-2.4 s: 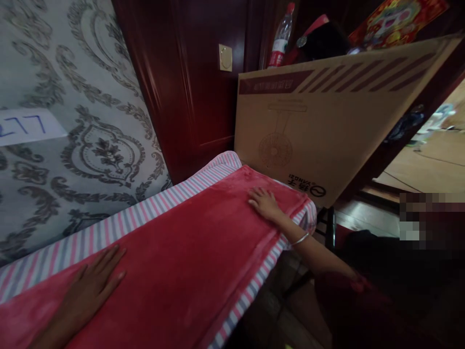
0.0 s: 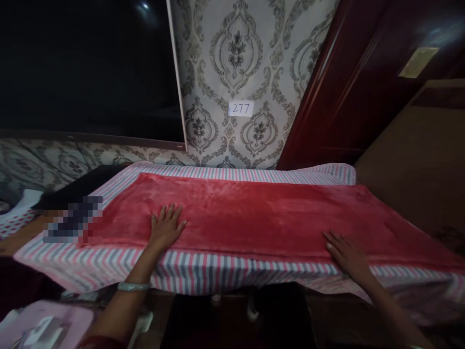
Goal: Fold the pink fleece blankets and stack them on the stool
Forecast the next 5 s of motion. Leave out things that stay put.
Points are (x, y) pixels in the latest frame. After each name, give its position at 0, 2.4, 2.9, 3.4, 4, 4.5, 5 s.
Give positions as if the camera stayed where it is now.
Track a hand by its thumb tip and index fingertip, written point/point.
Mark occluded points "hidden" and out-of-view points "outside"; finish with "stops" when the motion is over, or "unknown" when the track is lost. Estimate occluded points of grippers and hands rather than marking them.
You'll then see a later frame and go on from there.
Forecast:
right hand: (328, 245)/(321, 233) (355, 197)/(357, 194) (402, 234)/(406, 230) (278, 219)/(276, 206) (264, 233)/(259, 220) stops

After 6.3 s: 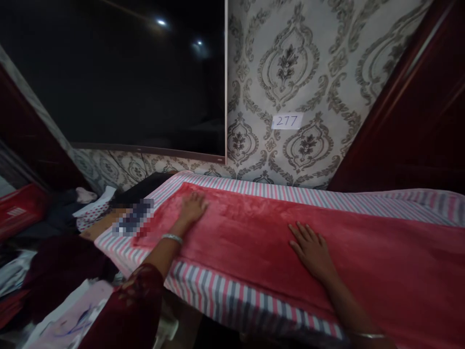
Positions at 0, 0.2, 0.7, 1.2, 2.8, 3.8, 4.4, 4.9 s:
left hand: (208, 202)/(205, 195) (253, 215)/(253, 205) (198, 195)/(196, 188) unknown
right hand: (292, 241)/(289, 227) (293, 241)/(289, 227) (293, 242)/(289, 227) (296, 234)/(292, 221) (322, 234)/(321, 223) (321, 237)/(321, 225) (322, 235)/(321, 224) (322, 231)/(321, 221)

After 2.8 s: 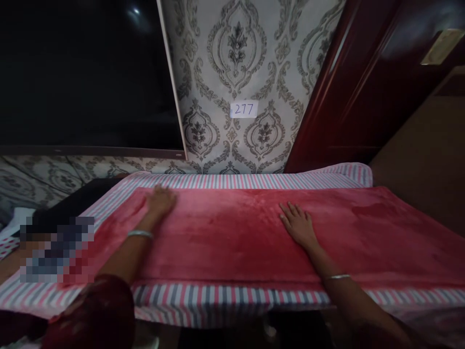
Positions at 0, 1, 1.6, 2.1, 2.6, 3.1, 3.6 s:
right hand: (282, 216)/(280, 206) (282, 218)/(280, 207) (282, 217)/(281, 207) (282, 214)/(281, 204) (258, 240)/(256, 223) (327, 232)/(324, 218) (317, 236)/(311, 220)

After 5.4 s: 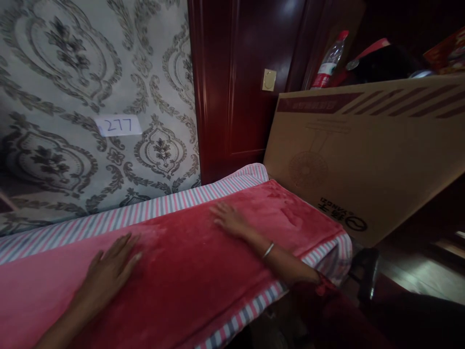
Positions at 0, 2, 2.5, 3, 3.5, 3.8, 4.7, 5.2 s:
right hand: (217, 219)/(213, 208) (303, 212)/(298, 205) (206, 224)/(202, 211) (244, 200)/(245, 194) (209, 221)/(209, 211) (211, 224)/(210, 214) stops

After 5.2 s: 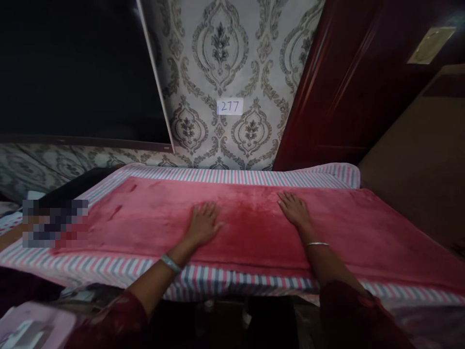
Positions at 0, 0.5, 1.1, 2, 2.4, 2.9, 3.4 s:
right hand: (280, 202)/(279, 194) (273, 202)/(274, 194) (251, 234)/(251, 219) (348, 234)/(348, 223) (411, 242)/(416, 238) (343, 221)/(346, 212) (343, 227)/(346, 219)

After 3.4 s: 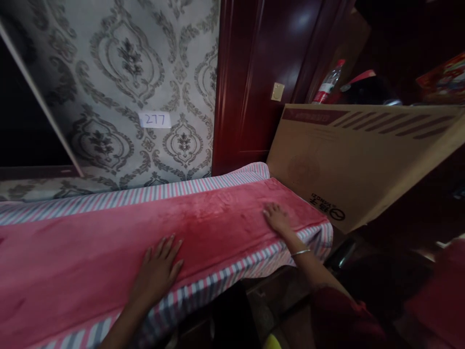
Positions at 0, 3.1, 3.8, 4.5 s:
pink fleece blanket: (174, 238) (165, 254) (179, 247) (174, 247)
left hand: (178, 261)/(181, 243) (33, 237)/(32, 233) (145, 288)/(155, 276) (142, 293)/(156, 273)
right hand: (264, 212)/(265, 205) (234, 238)/(230, 227) (218, 230)/(216, 221) unknown

